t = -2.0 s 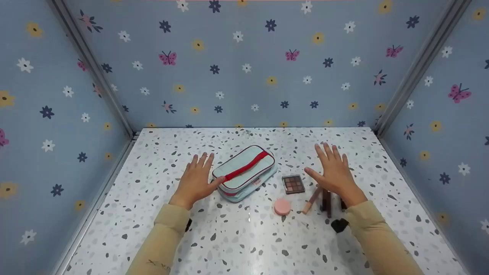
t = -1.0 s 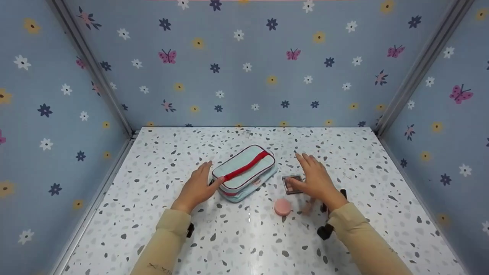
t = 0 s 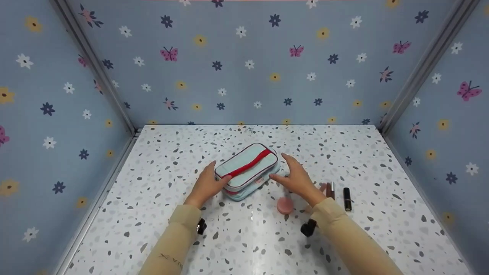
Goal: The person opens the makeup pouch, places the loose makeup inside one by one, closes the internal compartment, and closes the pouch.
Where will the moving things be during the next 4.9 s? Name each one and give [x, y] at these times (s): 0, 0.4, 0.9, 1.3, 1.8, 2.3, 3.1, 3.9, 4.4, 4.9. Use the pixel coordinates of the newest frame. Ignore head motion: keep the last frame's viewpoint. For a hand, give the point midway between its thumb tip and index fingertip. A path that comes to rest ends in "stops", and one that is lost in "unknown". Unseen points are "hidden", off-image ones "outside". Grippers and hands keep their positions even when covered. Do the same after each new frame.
light blue makeup pouch with red trim: [248, 172] [248, 172] [247, 172] [247, 171] [246, 171] [246, 174] [246, 179] [244, 186] stops
left hand: [217, 165] [218, 166] [220, 170] [220, 172] [219, 174] [217, 176] [213, 175] stops
right hand: [271, 160] [267, 160] [269, 158] [268, 156] [267, 157] [268, 162] [267, 177] [266, 188] [255, 174] [242, 184]

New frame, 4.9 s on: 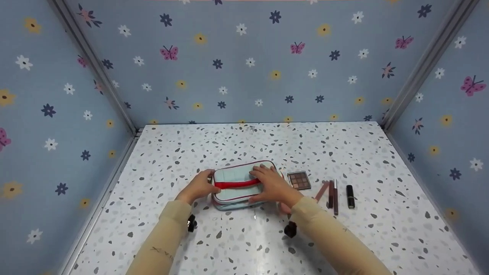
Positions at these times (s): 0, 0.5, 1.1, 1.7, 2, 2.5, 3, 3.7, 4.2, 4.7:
left hand: [213, 177] [209, 171] [206, 178] [206, 178] [205, 178] [203, 183] [202, 189] [206, 196] [217, 198] [227, 199]

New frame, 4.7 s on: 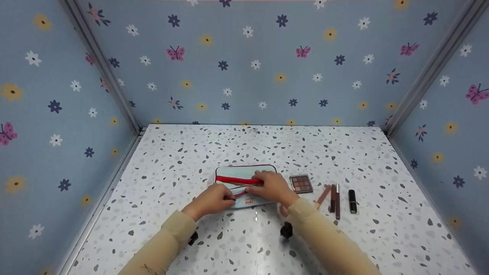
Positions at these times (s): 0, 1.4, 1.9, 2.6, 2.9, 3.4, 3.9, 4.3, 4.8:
left hand: [229, 200] [236, 185] [234, 181] stops
right hand: [245, 177] [251, 181] [254, 183] [252, 189] [249, 193] [241, 196] [237, 196] [240, 196] [246, 196]

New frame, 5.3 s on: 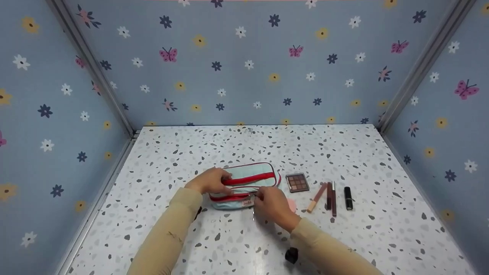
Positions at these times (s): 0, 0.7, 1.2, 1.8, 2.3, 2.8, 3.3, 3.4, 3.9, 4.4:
right hand: [251, 196] [265, 193] [274, 190] [280, 184] [281, 176] [279, 171] [277, 168] [276, 167] [273, 165] [270, 162]

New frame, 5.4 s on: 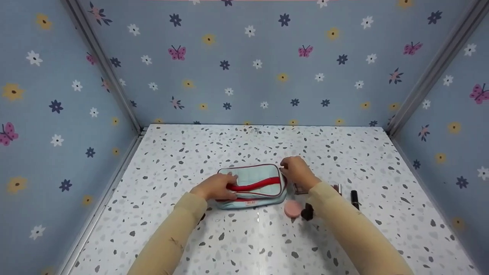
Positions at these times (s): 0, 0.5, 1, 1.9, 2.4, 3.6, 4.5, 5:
left hand: [231, 190] [233, 188] [231, 190] [230, 184] [229, 176] [215, 163] [214, 171] [214, 171]
right hand: [275, 164] [273, 171] [269, 179] [266, 182] [264, 179] [268, 160] [272, 169] [289, 166]

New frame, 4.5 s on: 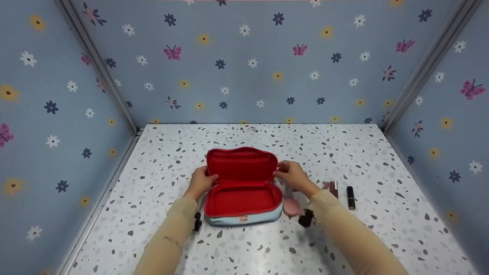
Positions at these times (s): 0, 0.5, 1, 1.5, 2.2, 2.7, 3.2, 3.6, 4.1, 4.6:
black lipstick tube: [351, 198] [351, 198] [351, 198] [351, 198] [351, 198] [351, 198] [351, 197] [348, 197] [347, 193] [336, 177]
right hand: [268, 167] [285, 163] [299, 165] [310, 167] [331, 167] [342, 176] [346, 185] [343, 192] [341, 191] [329, 174]

